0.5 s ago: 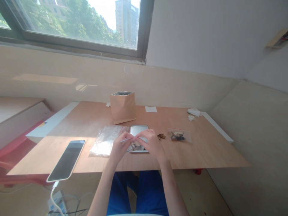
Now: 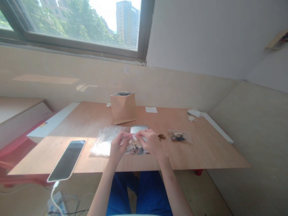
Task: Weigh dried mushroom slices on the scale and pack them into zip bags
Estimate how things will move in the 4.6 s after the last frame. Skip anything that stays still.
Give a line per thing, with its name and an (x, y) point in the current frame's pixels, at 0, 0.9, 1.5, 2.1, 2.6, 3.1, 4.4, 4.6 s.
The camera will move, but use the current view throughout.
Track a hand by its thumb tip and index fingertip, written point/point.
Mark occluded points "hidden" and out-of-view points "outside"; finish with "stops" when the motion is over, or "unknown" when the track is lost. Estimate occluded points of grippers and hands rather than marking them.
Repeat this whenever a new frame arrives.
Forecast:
zip bag of pale mushroom slices: (134, 146) (133, 143) (136, 143) (184, 144) (187, 142) (185, 141) stops
brown paper pouch with red label: (123, 108) (123, 108) (123, 108) (123, 108) (123, 108) (125, 111) (128, 125) (129, 125)
left hand: (131, 136)/(131, 137) (121, 134)/(123, 136) (121, 133)/(126, 137) (129, 126)/(134, 127) (120, 93)/(116, 89) (119, 103)/(115, 99) (126, 131)/(129, 126) (126, 130)/(129, 126)
right hand: (139, 136)/(135, 139) (137, 134)/(136, 138) (151, 135)/(149, 141) (194, 133)/(193, 136) (178, 136)/(182, 133) (160, 136)/(156, 133) (124, 127)/(120, 125) (127, 129)/(121, 126)

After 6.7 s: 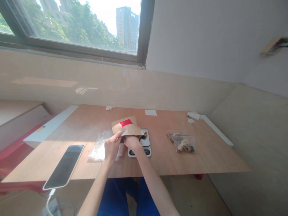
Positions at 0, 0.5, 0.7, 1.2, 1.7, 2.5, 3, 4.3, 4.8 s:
brown paper pouch with red label: (127, 127) (126, 127) (127, 126) (128, 125) (128, 124) (129, 123) (129, 124) (127, 124) (125, 115)
left hand: (121, 136)/(123, 131) (120, 134)/(122, 130) (121, 132)/(123, 127) (125, 129)/(127, 126) (124, 125)/(124, 123) (121, 120)/(122, 119) (120, 121)/(121, 119) (124, 126)/(126, 124) (120, 106)/(115, 103)

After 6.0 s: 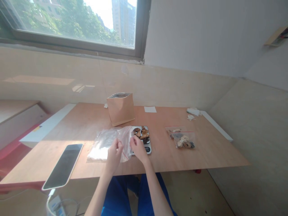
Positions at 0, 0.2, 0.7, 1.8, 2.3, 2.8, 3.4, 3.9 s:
handful of dried mushroom slices: (141, 134) (141, 134) (139, 133) (130, 132) (134, 135) (134, 135) (138, 132) (127, 139)
left hand: (120, 143)/(118, 148) (115, 140)/(113, 146) (121, 136)/(122, 140) (121, 138)/(123, 141) (113, 138)/(116, 140) (109, 139)/(112, 138) (114, 138)/(117, 138) unknown
right hand: (132, 137)/(131, 143) (139, 135)/(138, 139) (142, 134)/(146, 133) (126, 132)/(128, 130) (134, 122)/(131, 122) (131, 135)/(131, 134) (140, 121)/(139, 128) (129, 121)/(124, 127)

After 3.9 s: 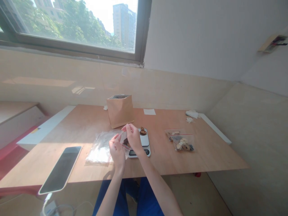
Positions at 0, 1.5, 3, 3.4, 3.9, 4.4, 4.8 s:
clear zip bag with red seal: hidden (126, 139) (140, 153) (138, 155) (140, 155) (138, 150) (138, 151)
handful of dried mushroom slices: (126, 142) (126, 137) (146, 155) (143, 155) (143, 156) (141, 151) (141, 152)
right hand: (129, 124)/(124, 129) (127, 146)/(131, 130) (161, 138)/(151, 140) (158, 138)/(151, 145) (158, 138)/(155, 145) (158, 139)/(154, 143) (153, 138)/(149, 142)

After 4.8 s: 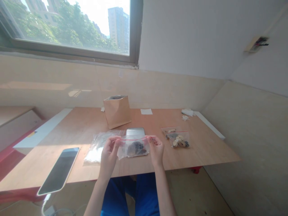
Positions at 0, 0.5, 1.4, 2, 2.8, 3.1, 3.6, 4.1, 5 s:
left hand: (119, 139)/(120, 140) (122, 142)/(121, 145) (121, 142)/(121, 144) (117, 141)/(118, 143) (122, 142)/(121, 140) (123, 143)/(123, 141) (127, 143)/(126, 142) (129, 145)/(129, 144) (131, 146)/(132, 146)
right hand: (148, 135)/(145, 139) (149, 137)/(146, 140) (147, 138)/(145, 137) (143, 139)/(141, 139) (143, 138)/(142, 138) (145, 138)/(145, 138) (140, 141)/(140, 142) (141, 142)/(139, 143) (134, 145)/(133, 146)

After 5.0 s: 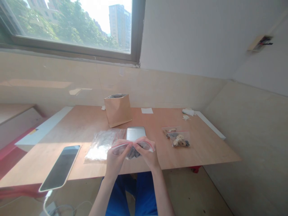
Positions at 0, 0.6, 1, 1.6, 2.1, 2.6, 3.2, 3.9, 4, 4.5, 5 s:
brown paper pouch with red label: (118, 110) (118, 110) (118, 110) (118, 110) (118, 110) (118, 110) (122, 120) (123, 127) (123, 127) (124, 126) (124, 124)
clear zip bag with red seal: (134, 150) (132, 149) (133, 150) (159, 133) (165, 142) (179, 149) (178, 143) stops
handful of dried mushroom slices: (135, 152) (133, 150) (136, 153) (161, 134) (170, 142) (180, 147) (178, 143) stops
left hand: (132, 144)/(132, 145) (127, 141)/(127, 140) (118, 138)/(127, 142) (114, 133)/(122, 137) (111, 135)/(118, 140) (105, 100)/(102, 95) (116, 119)/(113, 115) (119, 137)/(120, 134) (119, 137)/(121, 134) (118, 133)/(120, 130) (119, 127)/(120, 125)
right hand: (134, 143)/(133, 145) (139, 137)/(132, 141) (151, 136)/(138, 143) (167, 121)/(164, 130) (173, 130)/(170, 133) (178, 142)/(183, 140) (141, 130)/(136, 126) unknown

